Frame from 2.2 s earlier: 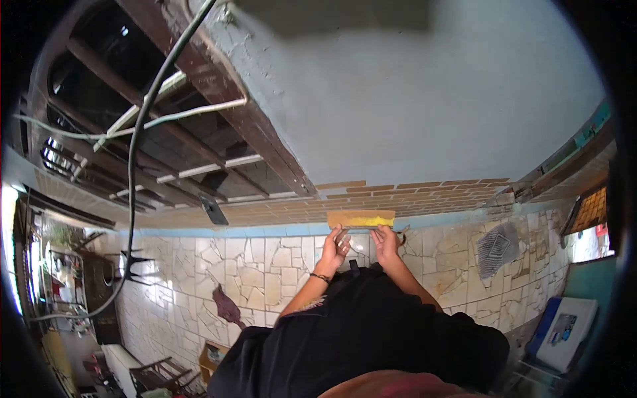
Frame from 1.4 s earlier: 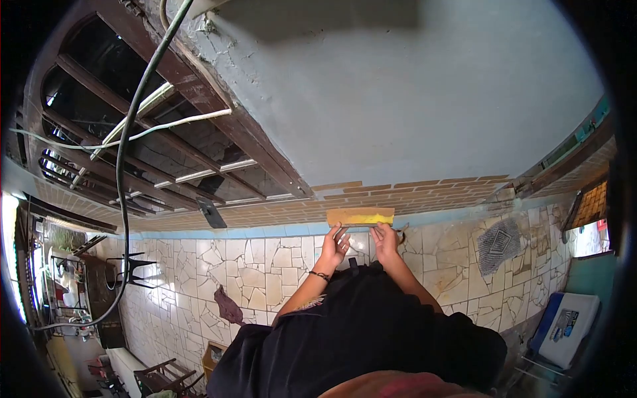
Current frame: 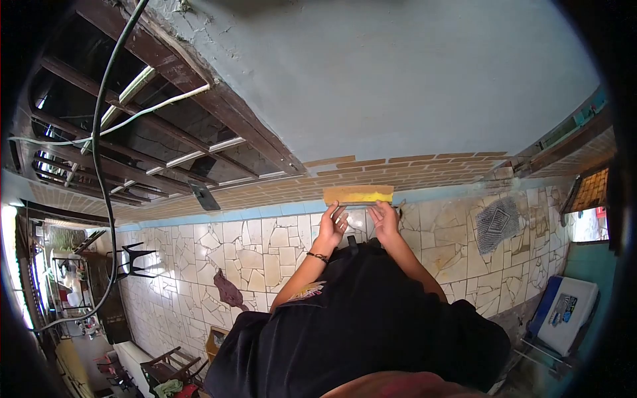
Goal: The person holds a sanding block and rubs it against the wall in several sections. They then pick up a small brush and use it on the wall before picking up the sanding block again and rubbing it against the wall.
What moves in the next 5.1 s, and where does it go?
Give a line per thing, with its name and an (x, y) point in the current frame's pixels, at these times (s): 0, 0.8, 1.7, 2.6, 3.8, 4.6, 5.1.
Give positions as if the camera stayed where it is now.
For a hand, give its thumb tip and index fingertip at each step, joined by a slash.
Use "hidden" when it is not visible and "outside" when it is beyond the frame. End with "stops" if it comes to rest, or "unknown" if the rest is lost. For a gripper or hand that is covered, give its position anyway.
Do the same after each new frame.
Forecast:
yellow-brown sponge block with black backing: (358, 195) (363, 198) (359, 198) (348, 203) (319, 210) (338, 193) (338, 187)
left hand: (334, 202)/(336, 201) (341, 204)/(343, 205) (336, 205)/(339, 205) (324, 210)/(327, 210) (296, 215)/(299, 216) (316, 199)/(321, 202) (318, 194)/(324, 191)
right hand: (379, 201)/(378, 199) (384, 205)/(383, 203) (381, 204)/(379, 203) (369, 209)/(366, 208) (337, 219)/(339, 219) (344, 206)/(358, 200) (355, 192)/(349, 190)

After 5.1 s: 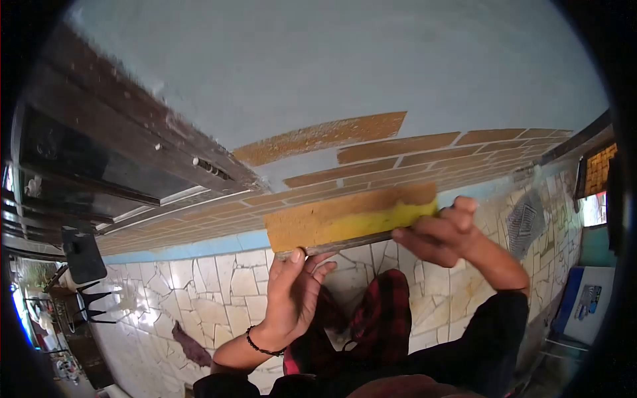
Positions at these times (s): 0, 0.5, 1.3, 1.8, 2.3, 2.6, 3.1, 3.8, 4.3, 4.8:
yellow-brown sponge block with black backing: (351, 220) (362, 232) (306, 179) (299, 177) (301, 173) (299, 175) (301, 171) (307, 166) (300, 167) (300, 164)
left hand: (290, 249)/(307, 231) (307, 282)/(281, 258) (298, 244)/(247, 212) (291, 243)/(240, 207) (292, 239)/(242, 205) (288, 238)/(240, 204) (292, 237)/(243, 203) (299, 233)/(251, 199) (311, 230)/(241, 201) (312, 219)/(241, 194)
right hand: (403, 231)/(393, 231) (428, 252)/(431, 262) (381, 192)/(373, 179) (373, 187)/(363, 176) (378, 184)/(369, 172) (375, 184)/(364, 175) (376, 179)/(365, 168) (377, 174)/(370, 161) (375, 173)/(364, 160) (375, 173)/(360, 164)

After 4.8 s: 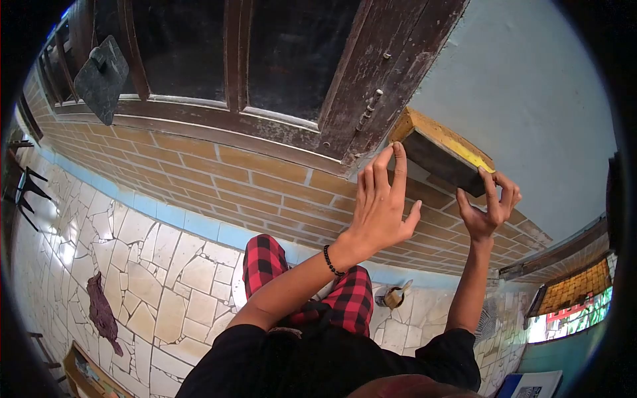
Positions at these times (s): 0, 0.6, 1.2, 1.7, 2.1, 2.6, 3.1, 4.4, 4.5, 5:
left hand: (415, 202)/(397, 143) (416, 194)/(407, 141) (417, 200)/(416, 145) (420, 205)/(430, 154) (417, 205)/(429, 154) (414, 199)/(437, 158) (414, 197)/(438, 151) (428, 197)/(440, 154) stops
right hand: (466, 189)/(481, 168) (465, 187)/(482, 168) (465, 189)/(484, 167) (460, 191)/(481, 182) (437, 195)/(460, 174) (436, 202)/(458, 169) (437, 196)/(455, 162) (427, 192)/(456, 163) stops

